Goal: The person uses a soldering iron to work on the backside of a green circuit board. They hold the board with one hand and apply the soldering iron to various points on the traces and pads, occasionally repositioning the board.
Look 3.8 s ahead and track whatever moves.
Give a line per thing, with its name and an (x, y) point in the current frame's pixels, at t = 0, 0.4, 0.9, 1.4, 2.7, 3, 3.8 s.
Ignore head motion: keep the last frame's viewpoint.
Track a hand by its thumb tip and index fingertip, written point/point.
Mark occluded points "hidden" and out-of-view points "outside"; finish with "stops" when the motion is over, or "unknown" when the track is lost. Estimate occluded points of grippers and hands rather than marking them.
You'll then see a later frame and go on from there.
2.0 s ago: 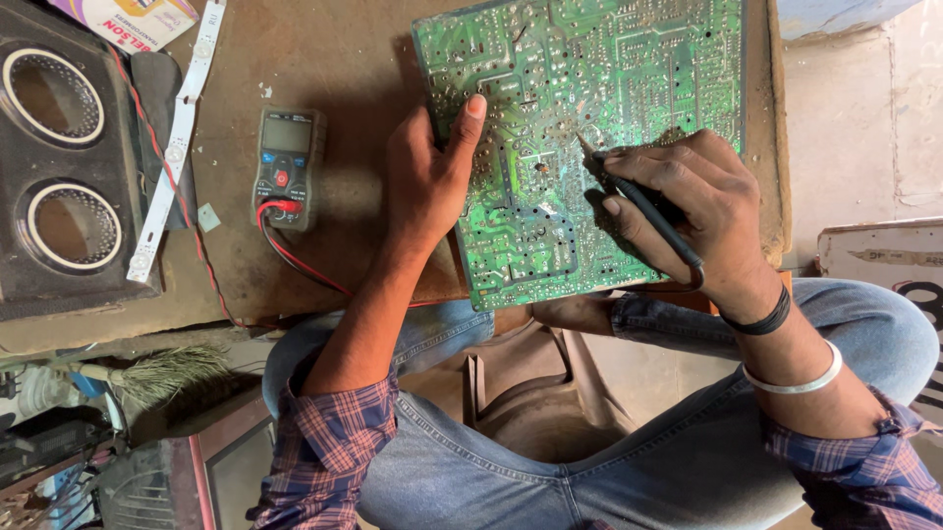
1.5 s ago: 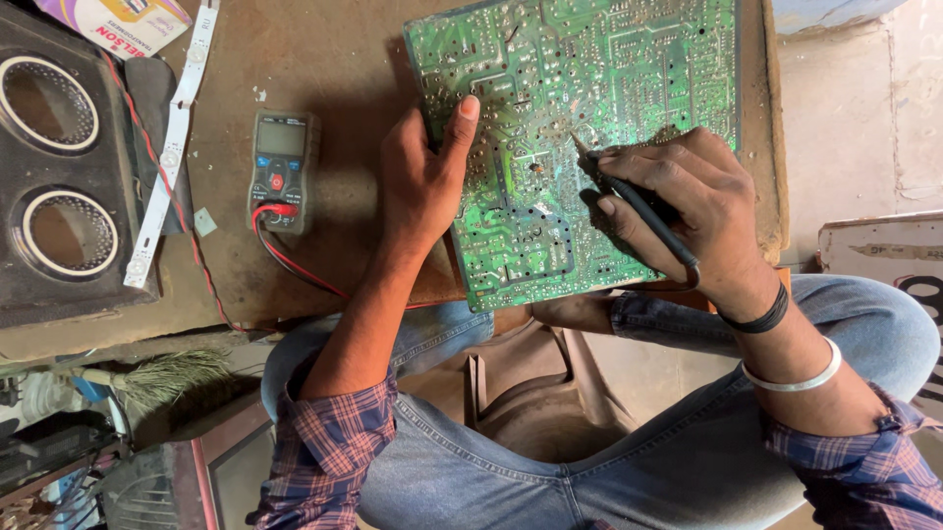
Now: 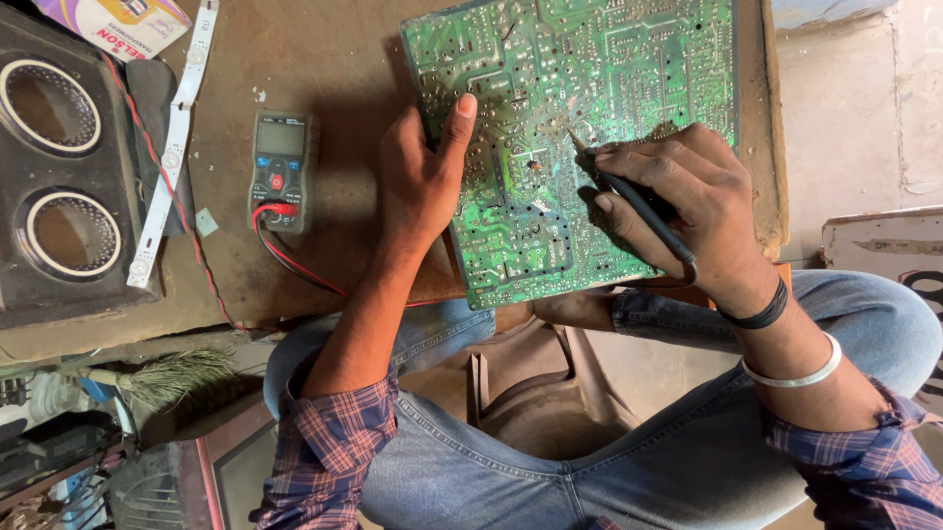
green circuit board: (584, 138) (583, 137) (583, 136) (584, 136) (536, 138) (540, 135) (544, 139)
black pointed probe tool: (631, 196) (630, 195) (629, 196) (631, 196) (657, 215) stops
left hand: (468, 102)/(461, 131) (468, 101)/(466, 121) (466, 101)/(458, 132) (469, 99)/(459, 132) (451, 99)/(446, 103) (457, 96)/(453, 105) (461, 98)/(453, 114)
right hand: (599, 197)/(606, 166) (607, 197)/(607, 166) (602, 195)/(604, 163) (601, 194)/(607, 167) (632, 216)/(638, 182) stops

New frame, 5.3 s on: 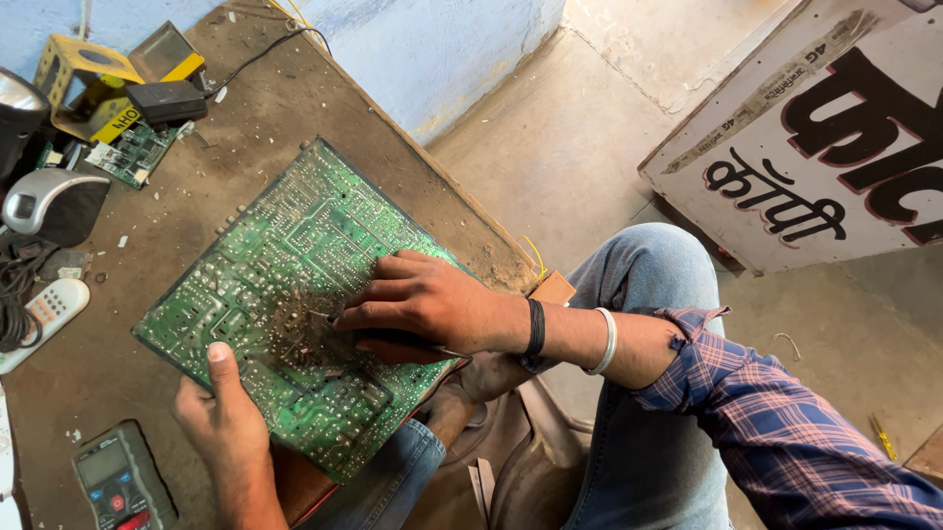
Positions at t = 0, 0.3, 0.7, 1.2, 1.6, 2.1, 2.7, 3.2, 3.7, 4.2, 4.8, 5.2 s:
green circuit board: (317, 306) (332, 308) (336, 301) (322, 308) (318, 320) (315, 322) (318, 321) (318, 318) (337, 307) (329, 304) stops
left hand: (216, 346)/(229, 340) (227, 347)/(236, 349) (233, 345)/(251, 364) (222, 352)/(230, 349) (217, 354)/(234, 349) (215, 354)/(235, 352) (215, 354)/(234, 348) (218, 353)/(235, 345) (226, 353)/(241, 352) (231, 348)/(250, 364) (226, 349)/(247, 358) (223, 350)/(244, 357)

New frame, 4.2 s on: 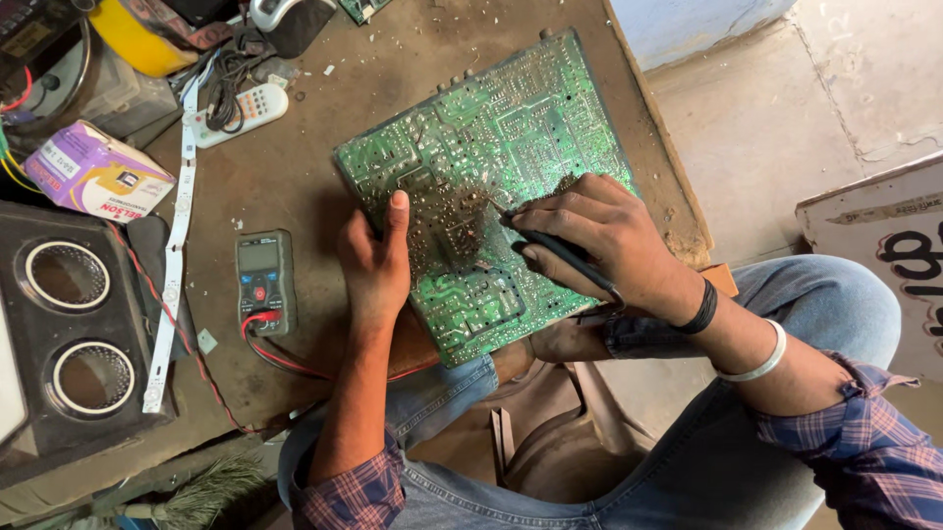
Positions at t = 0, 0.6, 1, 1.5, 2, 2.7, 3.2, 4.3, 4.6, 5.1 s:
left hand: (402, 197)/(399, 221) (399, 196)/(401, 214) (398, 195)/(401, 211) (400, 193)/(401, 216) (401, 194)/(402, 211) stops

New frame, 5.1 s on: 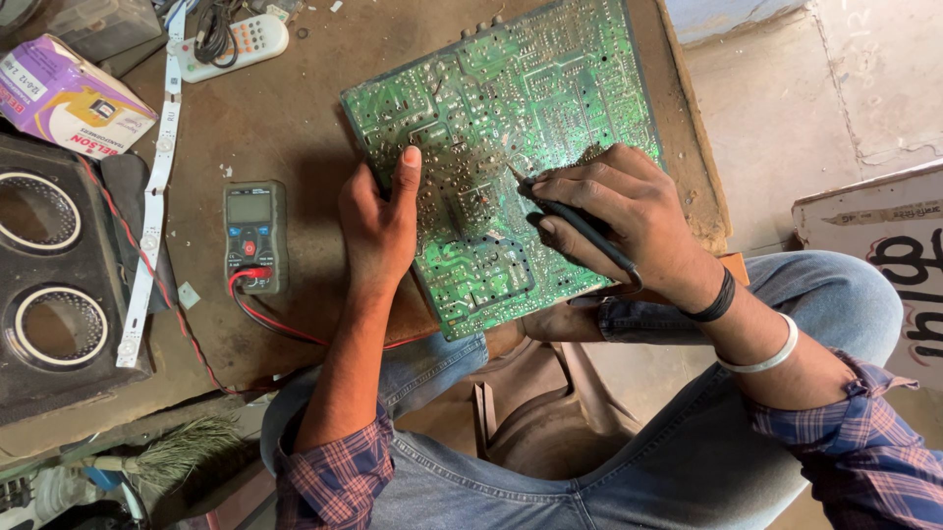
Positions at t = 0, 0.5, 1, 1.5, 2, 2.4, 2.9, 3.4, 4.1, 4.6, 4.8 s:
green circuit board: (517, 165) (516, 165) (512, 166) (515, 162) (520, 161) (521, 178) (529, 171) (550, 202) (534, 192) stops
black pointed probe tool: (572, 218) (571, 218) (642, 188) (634, 189) (623, 197) (598, 263) (605, 273) (572, 254) (521, 230) (513, 241) (523, 240)
left hand: (412, 152)/(413, 164) (412, 152)/(413, 164) (409, 155)/(408, 172) (412, 154)/(410, 166) (409, 148)/(409, 158) (402, 156)/(409, 147) (400, 144)/(412, 138) (417, 172)/(429, 176) (436, 187)/(441, 206) stops
right hand: (547, 223)/(542, 192) (549, 226)/(545, 195) (607, 166)/(622, 159) (600, 164)/(615, 157) (591, 176)/(604, 167) (559, 248)/(568, 232) (560, 263)/(558, 236) (531, 248)/(529, 212) (490, 218)/(485, 191) (481, 226)/(470, 201) (487, 221)/(473, 197)

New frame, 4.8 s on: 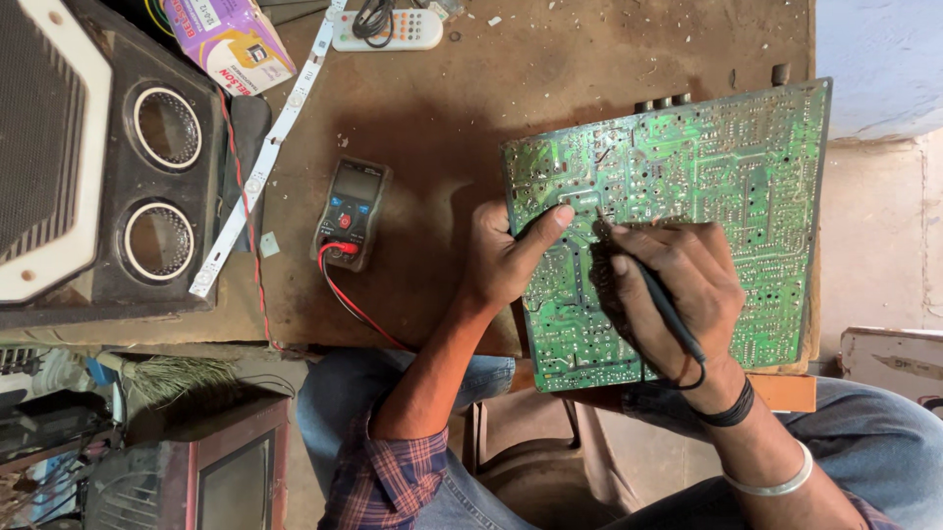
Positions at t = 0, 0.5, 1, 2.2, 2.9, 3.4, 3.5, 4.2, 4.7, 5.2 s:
black pointed probe tool: (654, 289) (649, 291) (654, 293) (672, 293) (664, 286) (650, 283) (641, 295) (645, 284) (636, 294) (634, 292)
right hand: (619, 258)/(619, 232) (619, 264)/(619, 241) (618, 263)/(620, 239) (637, 262)/(664, 235) (644, 268)/(652, 256) (638, 279)/(639, 258) (633, 284)/(633, 261) (626, 282)/(628, 258) stops

